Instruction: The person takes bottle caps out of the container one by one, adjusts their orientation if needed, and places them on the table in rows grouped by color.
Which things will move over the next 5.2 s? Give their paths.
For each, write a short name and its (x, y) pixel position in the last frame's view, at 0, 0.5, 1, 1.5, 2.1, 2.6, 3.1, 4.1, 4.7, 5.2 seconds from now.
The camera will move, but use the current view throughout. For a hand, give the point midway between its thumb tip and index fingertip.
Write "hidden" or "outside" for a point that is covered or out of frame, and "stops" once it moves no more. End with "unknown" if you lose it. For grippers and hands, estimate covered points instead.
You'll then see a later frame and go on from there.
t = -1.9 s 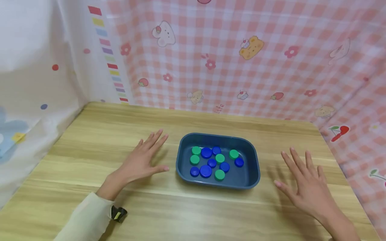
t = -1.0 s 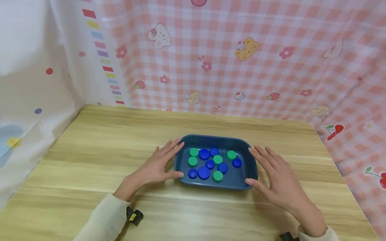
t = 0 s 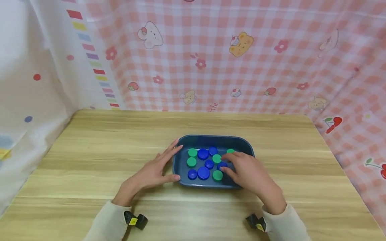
green bottle cap: (218, 175) (218, 175) (217, 176) (217, 176) (218, 174) (212, 172) (202, 181) (184, 205) (182, 212) (182, 211)
right hand: (218, 164) (214, 171) (214, 174) (213, 175) (213, 174) (207, 172) (198, 181) (181, 201) (179, 208) (181, 206)

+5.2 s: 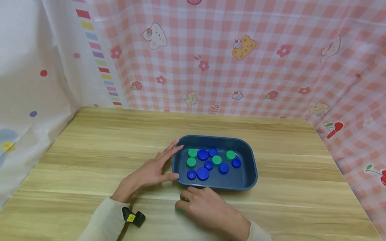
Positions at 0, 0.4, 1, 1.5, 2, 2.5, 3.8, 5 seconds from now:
right hand: (180, 205) (179, 206) (180, 206) (179, 208) (188, 192) (200, 178) (216, 168) (220, 170)

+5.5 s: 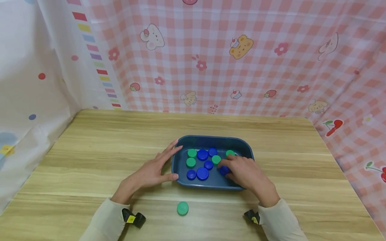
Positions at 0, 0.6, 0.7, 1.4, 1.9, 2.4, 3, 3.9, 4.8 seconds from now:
blue bottle cap: (224, 171) (224, 170) (223, 170) (215, 175) (202, 189) (188, 207) (179, 224) (178, 234) hidden
right hand: (219, 170) (219, 169) (218, 168) (209, 175) (198, 187) (185, 205) (178, 220) (175, 240) (175, 240)

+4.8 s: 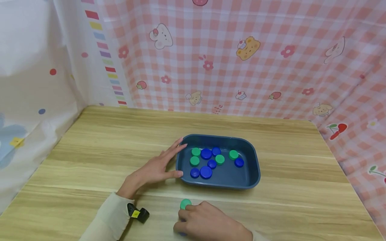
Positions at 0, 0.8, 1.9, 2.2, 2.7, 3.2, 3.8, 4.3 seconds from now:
right hand: (179, 237) (183, 227) (208, 183) (211, 181) (211, 174) (209, 172) (207, 174) (204, 176)

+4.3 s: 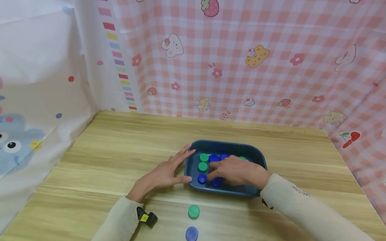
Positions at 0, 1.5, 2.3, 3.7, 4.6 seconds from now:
large blue bottle cap: (217, 181) (220, 190) (213, 226) (206, 240) (206, 236)
right hand: (212, 181) (216, 188) (209, 222) (203, 231) (205, 219)

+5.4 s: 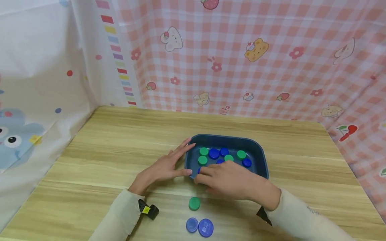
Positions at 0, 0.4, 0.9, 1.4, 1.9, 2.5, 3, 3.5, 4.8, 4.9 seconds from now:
small blue bottle cap: (200, 171) (200, 171) (200, 171) (200, 171) (202, 173) (203, 173) (203, 173) (209, 168) (231, 194) (232, 196)
right hand: (200, 184) (201, 175) (202, 168) (200, 170) (198, 169) (198, 170) (199, 170) (206, 165) (227, 190) (227, 193)

